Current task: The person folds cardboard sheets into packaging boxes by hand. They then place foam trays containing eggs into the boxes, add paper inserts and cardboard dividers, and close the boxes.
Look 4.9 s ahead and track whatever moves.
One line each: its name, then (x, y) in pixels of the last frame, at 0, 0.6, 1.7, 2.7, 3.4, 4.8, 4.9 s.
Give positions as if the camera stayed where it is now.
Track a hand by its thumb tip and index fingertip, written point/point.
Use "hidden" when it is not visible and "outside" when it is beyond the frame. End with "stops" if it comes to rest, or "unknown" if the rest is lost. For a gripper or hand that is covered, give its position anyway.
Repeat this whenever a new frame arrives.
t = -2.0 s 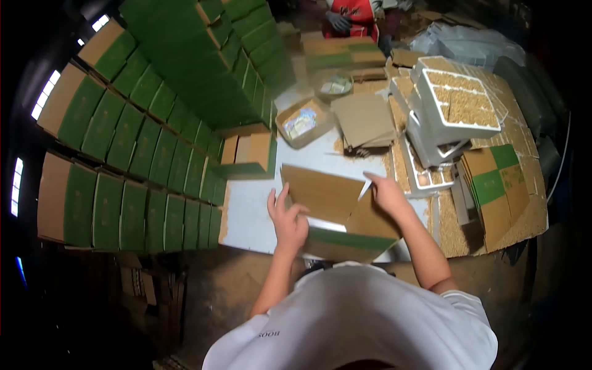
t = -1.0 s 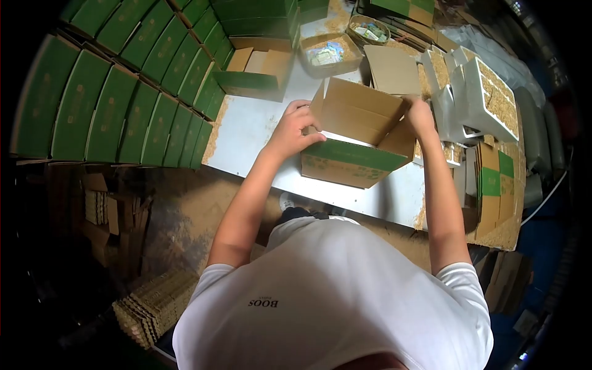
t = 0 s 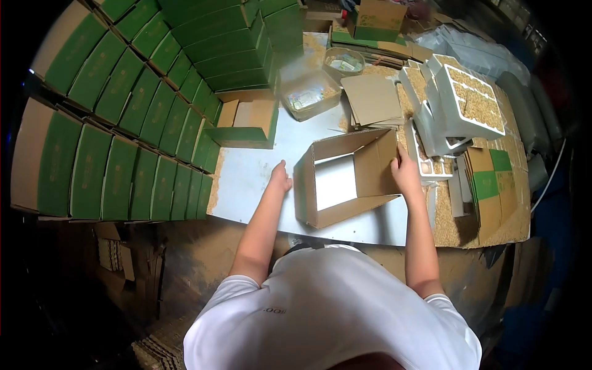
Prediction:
green and brown cardboard box: (347, 178) (350, 173) (347, 185) (340, 181) (327, 191) (327, 162) (320, 161)
white foam egg tray with husks: (470, 100) (470, 100) (470, 100) (470, 100) (470, 100) (384, 137) (370, 142)
left hand: (284, 159)/(290, 163) (325, 147)/(319, 128) (342, 188)/(334, 166) (307, 204)/(308, 192) (290, 200)/(294, 186) (314, 178)/(302, 163) (318, 178)/(304, 162)
right hand: (396, 160)/(400, 142) (355, 196)/(365, 170) (374, 177)/(388, 166) (361, 205)/(371, 192) (384, 198)/(384, 190) (405, 173)/(394, 164) (388, 175)/(378, 167)

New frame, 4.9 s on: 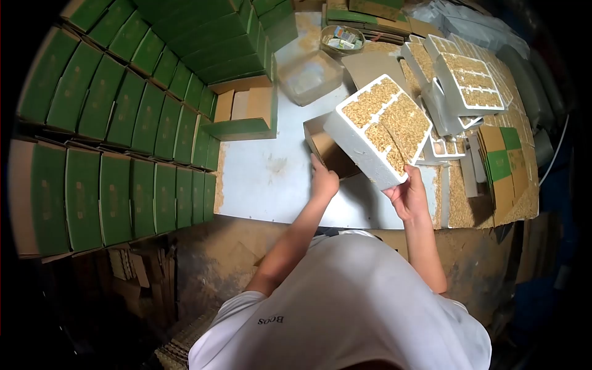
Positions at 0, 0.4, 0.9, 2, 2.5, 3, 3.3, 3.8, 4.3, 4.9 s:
green and brown cardboard box: (328, 148) (327, 152) (329, 151) (358, 143) stops
white foam egg tray with husks: (384, 127) (364, 138) (365, 130) (353, 146) (354, 146) (354, 149) stops
left hand: (329, 167)/(312, 150) (346, 162)/(327, 144) (339, 172)/(323, 151) (332, 176)/(317, 157) (324, 175)/(322, 155) (328, 169)/(330, 154) (325, 157)/(326, 160) (309, 84)/(301, 78) (309, 84)/(302, 80) (316, 88)/(304, 79)
right hand: (408, 163)/(395, 154) (380, 167)/(367, 165) (364, 152)/(358, 154) (330, 159)/(327, 135) (329, 154)/(319, 128) (325, 154)/(321, 133) (327, 153)/(322, 135) (380, 85)/(381, 76) (381, 101)/(380, 80) (374, 98)/(375, 80)

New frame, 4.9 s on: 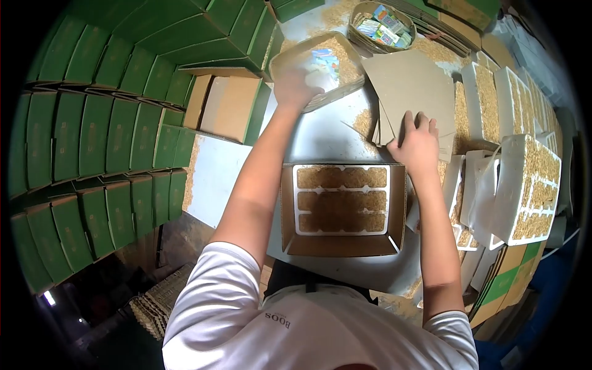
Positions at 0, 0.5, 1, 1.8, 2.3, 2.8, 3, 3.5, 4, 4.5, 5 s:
green and brown cardboard box: (343, 208) (343, 208) (343, 208) (343, 208) (308, 226) (283, 237) (282, 239) (298, 226) (297, 244) (272, 226) (204, 91)
brown cardboard divider sheet: (412, 97) (463, 86) (472, 282) (410, 242) (314, 214) (277, 237) (277, 242) (297, 229) (287, 234) (265, 216) (207, 86)
small colorful paper insert: hidden hidden (310, 78) (345, 226) hidden hidden hidden hidden hidden hidden hidden
left hand: (320, 91)/(307, 74) (313, 84)/(307, 73) (312, 86)/(306, 73) (282, 222)/(280, 204) (242, 227)/(250, 215) (229, 245)/(233, 231) (233, 239)/(242, 227) (269, 227)/(266, 201) (266, 234)/(267, 211) (218, 212)/(233, 196) (167, 138)/(168, 131)
right hand: (397, 140)/(411, 112) (482, 168)/(494, 141) (433, 340)/(448, 332) (439, 307)/(446, 296) (364, 199)/(359, 184) (305, 244)/(303, 230) (305, 258)/(304, 247) (309, 246)/(341, 227) (326, 250)/(333, 237) (321, 240)/(315, 228) (232, 87)/(236, 84)

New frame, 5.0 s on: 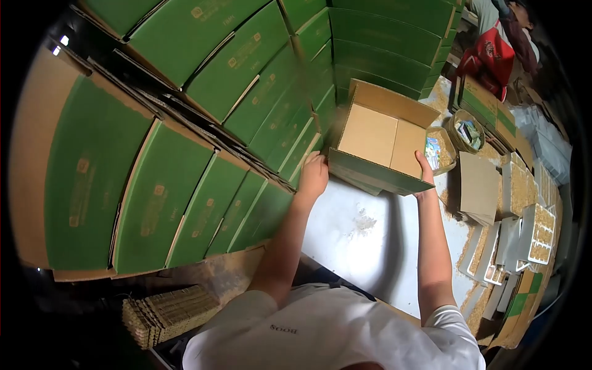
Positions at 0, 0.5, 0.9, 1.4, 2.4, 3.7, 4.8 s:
green and brown cardboard box: (381, 141) (366, 137) (363, 158) (412, 207) (387, 202) (365, 138) (365, 138)
green and brown cardboard box: (361, 183) (361, 183) (360, 185) (358, 188) hidden (353, 172) (353, 172)
brown cardboard divider sheet: (372, 136) (358, 132) (353, 153) (362, 170) (379, 203) hidden hidden
left hand: (326, 162)/(323, 155) (330, 173)/(320, 159) (334, 188)/(322, 163) (350, 205)/(357, 196) (353, 174)/(360, 185) (411, 258)/(411, 258) unknown
right hand: (419, 151)/(410, 148) (403, 147)/(395, 145) (400, 170)/(398, 162) (447, 201)/(434, 201) (427, 211)/(412, 210) (476, 348)/(474, 345) unknown

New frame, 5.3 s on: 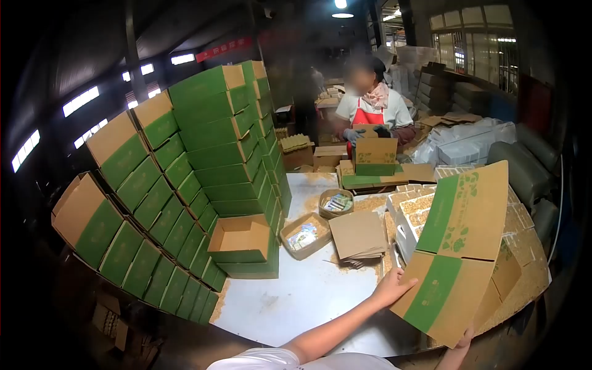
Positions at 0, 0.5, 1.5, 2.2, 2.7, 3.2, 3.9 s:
green and brown cardboard box: (453, 254) (378, 262) (313, 304) (300, 299) (291, 306) (292, 312) (321, 296)
left hand: (415, 280)/(403, 273) (369, 287)/(374, 270) (309, 304)/(297, 286) (250, 297)/(254, 284) (280, 288)/(279, 274) (290, 313)/(278, 298) (289, 322)/(282, 307)
right hand: (476, 311)/(467, 292) (398, 288)/(391, 261) (311, 291)/(314, 287) (337, 283)/(328, 267) (295, 318)/(315, 310) (301, 290)/(310, 275) (338, 308)/(343, 297)

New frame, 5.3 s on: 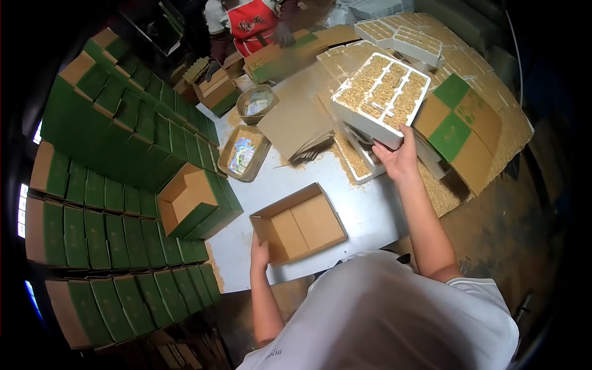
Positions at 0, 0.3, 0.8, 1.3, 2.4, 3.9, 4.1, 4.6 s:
green and brown cardboard box: (299, 225) (302, 213) (289, 216) (305, 224) (317, 225) (311, 205) stops
white foam egg tray with husks: (381, 94) (376, 127) (315, 183) (319, 183) (312, 196) (312, 207) stops
left hand: (266, 242)/(260, 224) (268, 221)/(265, 206) (279, 183)/(280, 178) (277, 181)/(282, 175) (279, 179)/(282, 176) (249, 157)/(245, 155) (250, 151)/(247, 151) (237, 152)/(231, 151)
right hand: (397, 123)/(390, 126) (409, 161)/(399, 158) (361, 169)/(346, 170) (353, 160)/(349, 164) (341, 173)/(343, 179) (343, 206)/(343, 197) (340, 205)/(342, 194) (338, 211)/(340, 200)

